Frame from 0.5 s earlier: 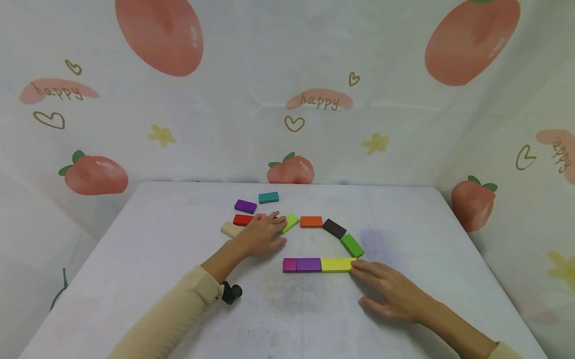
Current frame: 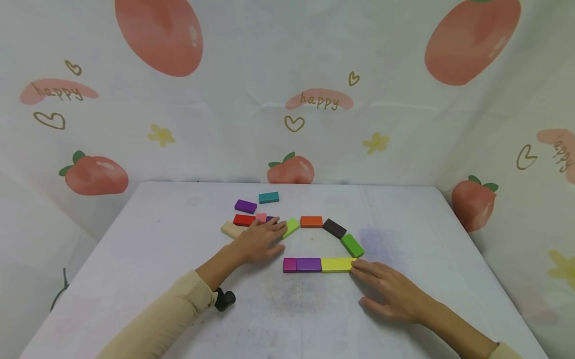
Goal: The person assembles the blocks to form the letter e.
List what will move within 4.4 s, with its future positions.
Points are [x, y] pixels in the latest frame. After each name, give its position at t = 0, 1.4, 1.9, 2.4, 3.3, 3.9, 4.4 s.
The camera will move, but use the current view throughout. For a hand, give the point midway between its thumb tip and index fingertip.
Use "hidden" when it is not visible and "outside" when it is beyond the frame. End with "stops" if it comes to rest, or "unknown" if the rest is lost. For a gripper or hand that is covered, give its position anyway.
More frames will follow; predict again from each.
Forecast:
red block: [243, 219] [243, 219] [246, 221] [248, 224] [257, 236] [264, 242] [269, 248]
left hand: [283, 240] [282, 237] [253, 227] [245, 232] [254, 248] [257, 249] [262, 255]

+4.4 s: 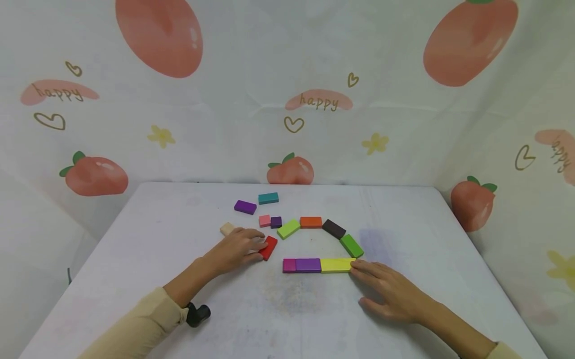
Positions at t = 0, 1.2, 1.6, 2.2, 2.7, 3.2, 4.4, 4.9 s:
left hand: [261, 255] [272, 256] [272, 257] [272, 257] [272, 256] [249, 237] [225, 238] [228, 242]

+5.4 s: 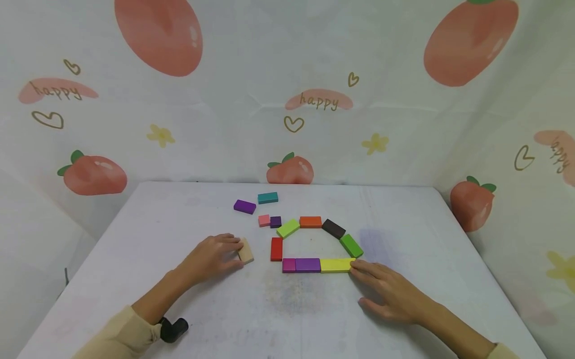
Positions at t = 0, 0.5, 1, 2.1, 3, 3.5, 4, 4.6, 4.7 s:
natural wood block: [245, 251] [256, 266] [261, 270] [275, 277] stops
left hand: [239, 257] [250, 272] [255, 277] [270, 284] stops

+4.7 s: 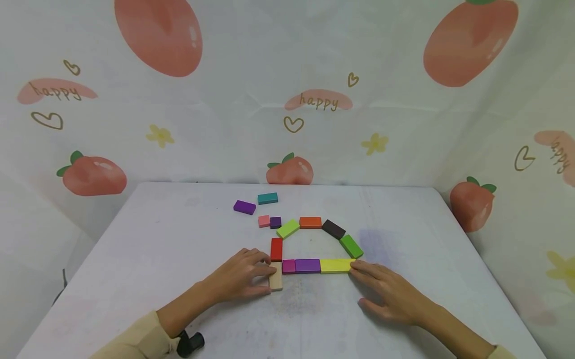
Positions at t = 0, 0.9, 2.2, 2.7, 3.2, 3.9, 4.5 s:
purple rectangular block: [244, 207] [244, 207] [244, 207] [246, 207] [248, 207] [249, 218] [275, 248]
left hand: [271, 284] [273, 283] [244, 204] [242, 209] [244, 209] [245, 223] [272, 256]

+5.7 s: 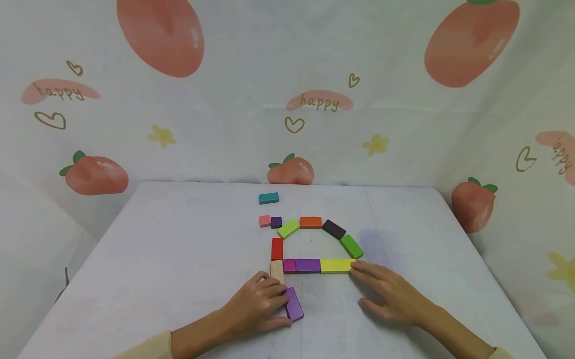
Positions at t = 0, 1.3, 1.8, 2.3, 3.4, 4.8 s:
left hand: [289, 316] [285, 311] [286, 309] [285, 308] [276, 253] [259, 198]

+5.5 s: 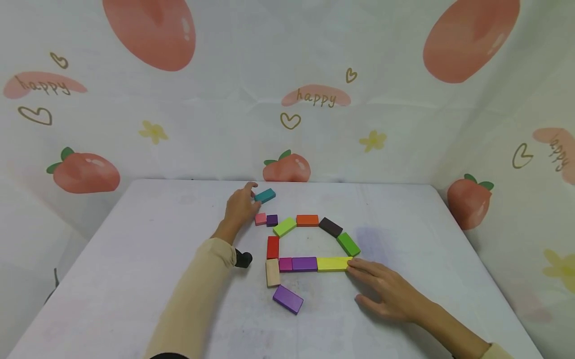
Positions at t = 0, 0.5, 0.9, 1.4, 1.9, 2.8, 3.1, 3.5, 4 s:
teal block: [265, 196] [268, 198] [286, 213] [314, 247] [323, 280] [323, 307] [321, 309] stops
left hand: [255, 195] [258, 197] [275, 214] [301, 245] [312, 277] [315, 307] stops

